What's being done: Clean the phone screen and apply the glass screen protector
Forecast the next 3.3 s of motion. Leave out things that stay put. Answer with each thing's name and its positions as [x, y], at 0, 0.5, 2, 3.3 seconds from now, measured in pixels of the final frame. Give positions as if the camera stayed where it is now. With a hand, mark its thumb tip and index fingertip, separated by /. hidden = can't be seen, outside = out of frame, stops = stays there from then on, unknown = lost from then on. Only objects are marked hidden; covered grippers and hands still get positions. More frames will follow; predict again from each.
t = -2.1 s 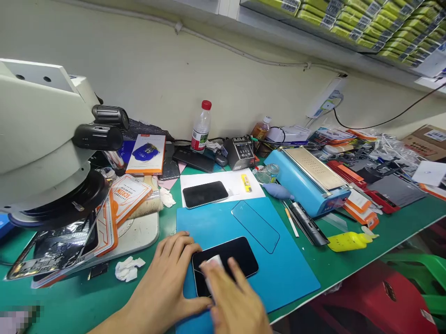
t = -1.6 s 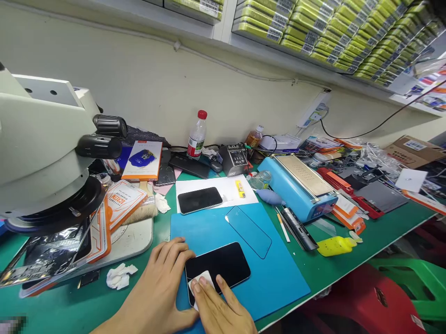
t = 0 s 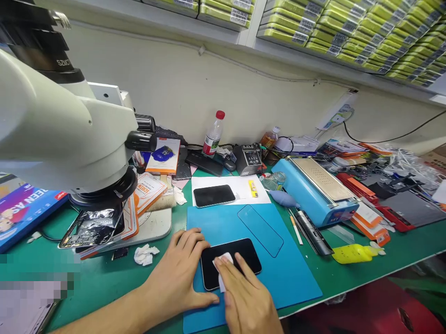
white cleaning wipe: [223, 265] [217, 264] [252, 256] [210, 271]
left hand: [214, 295]/[211, 251] [213, 291]/[212, 250] [209, 286]/[211, 249] [205, 285]/[211, 251]
right hand: [229, 296]/[217, 266] [223, 295]/[214, 270] [255, 272]/[250, 242] [213, 305]/[201, 272]

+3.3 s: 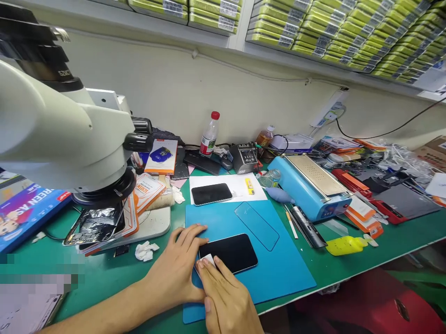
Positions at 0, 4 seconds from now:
white cleaning wipe: [207, 263] [247, 256]
left hand: [203, 278]/[209, 246] [209, 289]/[215, 235]
right hand: [211, 295]/[198, 264] [248, 266]/[250, 244]

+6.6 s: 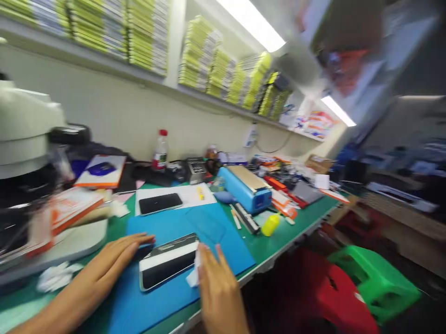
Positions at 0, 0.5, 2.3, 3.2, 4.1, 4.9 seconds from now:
white cleaning wipe: [195, 270] [170, 248] hidden [227, 238] stops
yellow squeeze bottle: [270, 225] [270, 225] [270, 225] [270, 225] [241, 250] hidden
left hand: [136, 247]/[149, 242] [127, 230]/[140, 242] [135, 240]/[138, 254] [143, 250]/[143, 243] [144, 285]/[150, 245] [148, 286]/[149, 248]
right hand: [193, 274]/[190, 247] [156, 262]/[164, 234] unknown

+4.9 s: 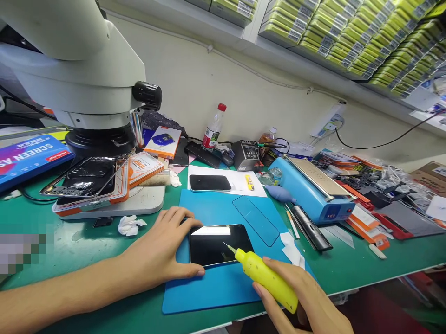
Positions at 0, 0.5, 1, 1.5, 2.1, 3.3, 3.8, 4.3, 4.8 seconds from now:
white cleaning wipe: [291, 250] [291, 250] [291, 250] [291, 250] [291, 250] [240, 237] stops
yellow squeeze bottle: hidden hidden [279, 274] [360, 258] [350, 248] stops

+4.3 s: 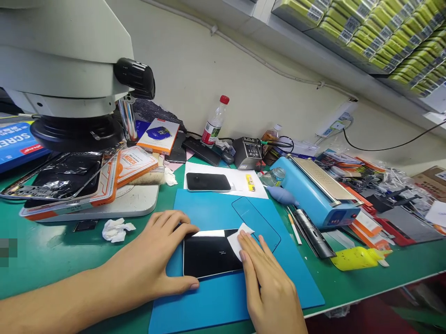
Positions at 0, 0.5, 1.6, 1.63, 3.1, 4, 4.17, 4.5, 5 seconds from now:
white cleaning wipe: [240, 241] [239, 241] [235, 249] [239, 245] [250, 253] [246, 247] [232, 238] [229, 235] [193, 234]
left hand: [194, 279]/[199, 234] [192, 278]/[197, 233] [197, 296]/[201, 230] [198, 298]/[202, 227] [191, 285]/[204, 210] [195, 287]/[208, 213] [195, 287]/[208, 212] [195, 290]/[210, 212] [186, 275]/[210, 213]
right hand: [242, 255]/[236, 232] [242, 264]/[237, 237] [225, 279]/[220, 251] [229, 275]/[225, 246] [249, 293]/[242, 257] [237, 278]/[232, 250] [228, 271]/[228, 242] [216, 268]/[215, 239] [198, 271]/[191, 242]

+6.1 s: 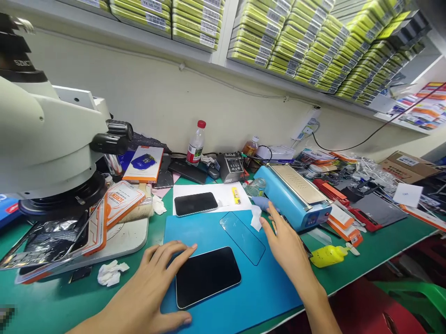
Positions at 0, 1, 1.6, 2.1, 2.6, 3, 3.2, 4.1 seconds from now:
glass screen protector: [242, 238] [245, 242] [214, 291] [214, 291] [215, 294] [215, 291] [215, 291] [212, 267]
left hand: [182, 306]/[195, 247] [185, 296]/[189, 239] [187, 323]/[189, 249] [182, 307]/[197, 264] [180, 306]/[197, 269] [172, 299]/[192, 262] [170, 299]/[191, 261] [184, 287]/[183, 233]
right hand: [264, 217]/[267, 205] [254, 255]/[254, 225] [235, 309]/[227, 260] [237, 312]/[229, 260] [239, 329]/[234, 266] outside/[230, 273] [234, 331]/[230, 272] [244, 251]/[231, 251]

